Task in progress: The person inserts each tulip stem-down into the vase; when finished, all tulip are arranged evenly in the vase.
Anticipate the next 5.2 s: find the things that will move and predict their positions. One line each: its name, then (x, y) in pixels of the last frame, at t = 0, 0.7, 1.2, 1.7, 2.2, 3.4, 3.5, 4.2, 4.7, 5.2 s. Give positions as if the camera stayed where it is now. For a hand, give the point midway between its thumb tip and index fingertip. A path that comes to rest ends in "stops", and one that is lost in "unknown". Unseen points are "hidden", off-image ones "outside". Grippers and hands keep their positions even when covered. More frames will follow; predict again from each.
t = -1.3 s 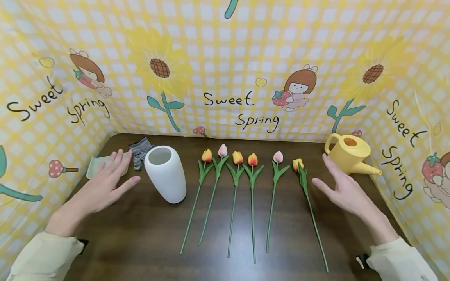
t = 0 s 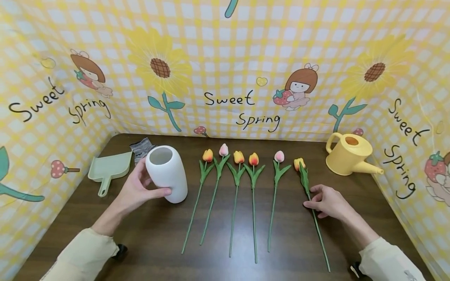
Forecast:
yellow-orange tulip: (310, 199) (312, 200) (312, 195) (306, 182) (280, 153) (214, 104) (205, 104) (165, 108) (151, 127) (149, 136)
right hand: (299, 197) (301, 199) (301, 196) (296, 182) (270, 163) (199, 111) (191, 113) (157, 123) (149, 134) (149, 142)

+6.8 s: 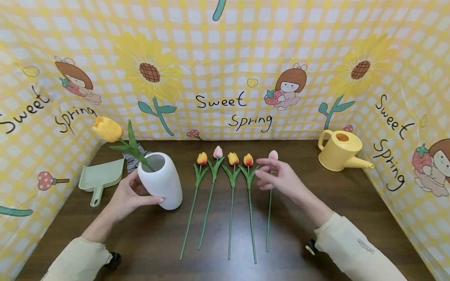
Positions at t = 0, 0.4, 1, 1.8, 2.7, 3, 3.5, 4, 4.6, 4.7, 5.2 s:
pink tulip: (271, 193) (271, 193) (271, 193) (268, 191) (277, 190) (276, 192) (278, 186) (274, 171) (265, 138) (262, 126) (230, 110)
right hand: (248, 166) (270, 175) (267, 181) (262, 188) (265, 186) (267, 191) (271, 186) (267, 175) (256, 143) (254, 127) (220, 115)

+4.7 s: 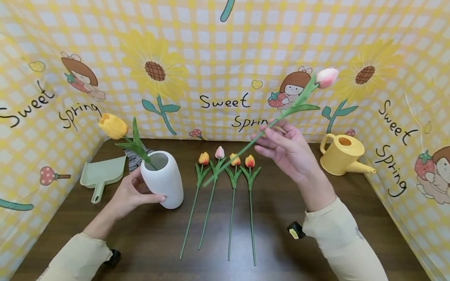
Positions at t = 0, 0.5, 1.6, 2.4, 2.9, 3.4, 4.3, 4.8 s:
pink tulip: (269, 128) (237, 111) (174, 121) (161, 129) (153, 140) (146, 157) (158, 155) (158, 155)
right hand: (259, 129) (225, 116) (165, 128) (153, 135) (146, 139) (144, 146) (201, 148) (248, 186)

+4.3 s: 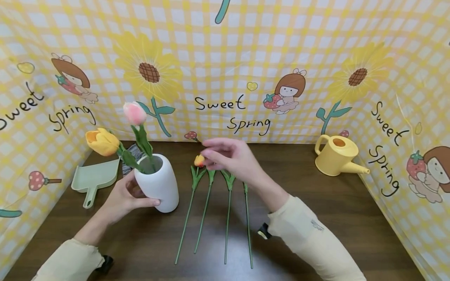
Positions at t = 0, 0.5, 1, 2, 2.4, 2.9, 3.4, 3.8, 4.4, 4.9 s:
orange-red tulip: (247, 200) (247, 200) (247, 200) (248, 200) (249, 199) (255, 196) (254, 183) (250, 170) (244, 149) (243, 132)
right hand: (197, 150) (244, 188) (243, 198) (239, 203) (240, 203) (243, 195) (244, 184) (239, 174) (232, 161) (230, 142)

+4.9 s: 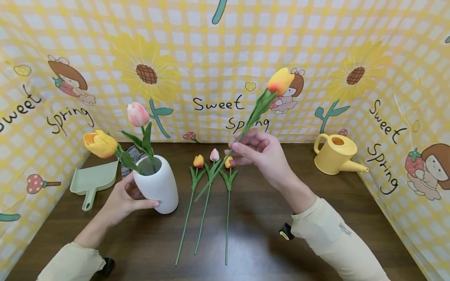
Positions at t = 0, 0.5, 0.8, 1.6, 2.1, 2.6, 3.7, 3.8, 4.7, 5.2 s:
orange-red tulip: (240, 138) (225, 120) (209, 122) (163, 137) (150, 143) (140, 144) (142, 158) stops
right hand: (228, 146) (213, 126) (194, 128) (156, 143) (145, 146) (136, 147) (158, 143) (170, 144) (223, 184) (225, 192)

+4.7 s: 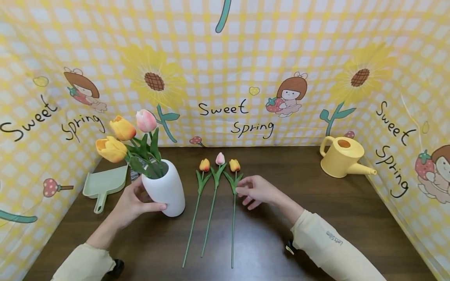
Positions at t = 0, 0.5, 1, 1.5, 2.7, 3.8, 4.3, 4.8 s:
yellow-orange tulip: (234, 201) (234, 201) (234, 199) (234, 200) (246, 196) (243, 175) (246, 163) (247, 149)
right hand: (229, 187) (230, 195) (227, 197) (228, 198) (236, 193) (236, 175) (242, 162) (245, 147)

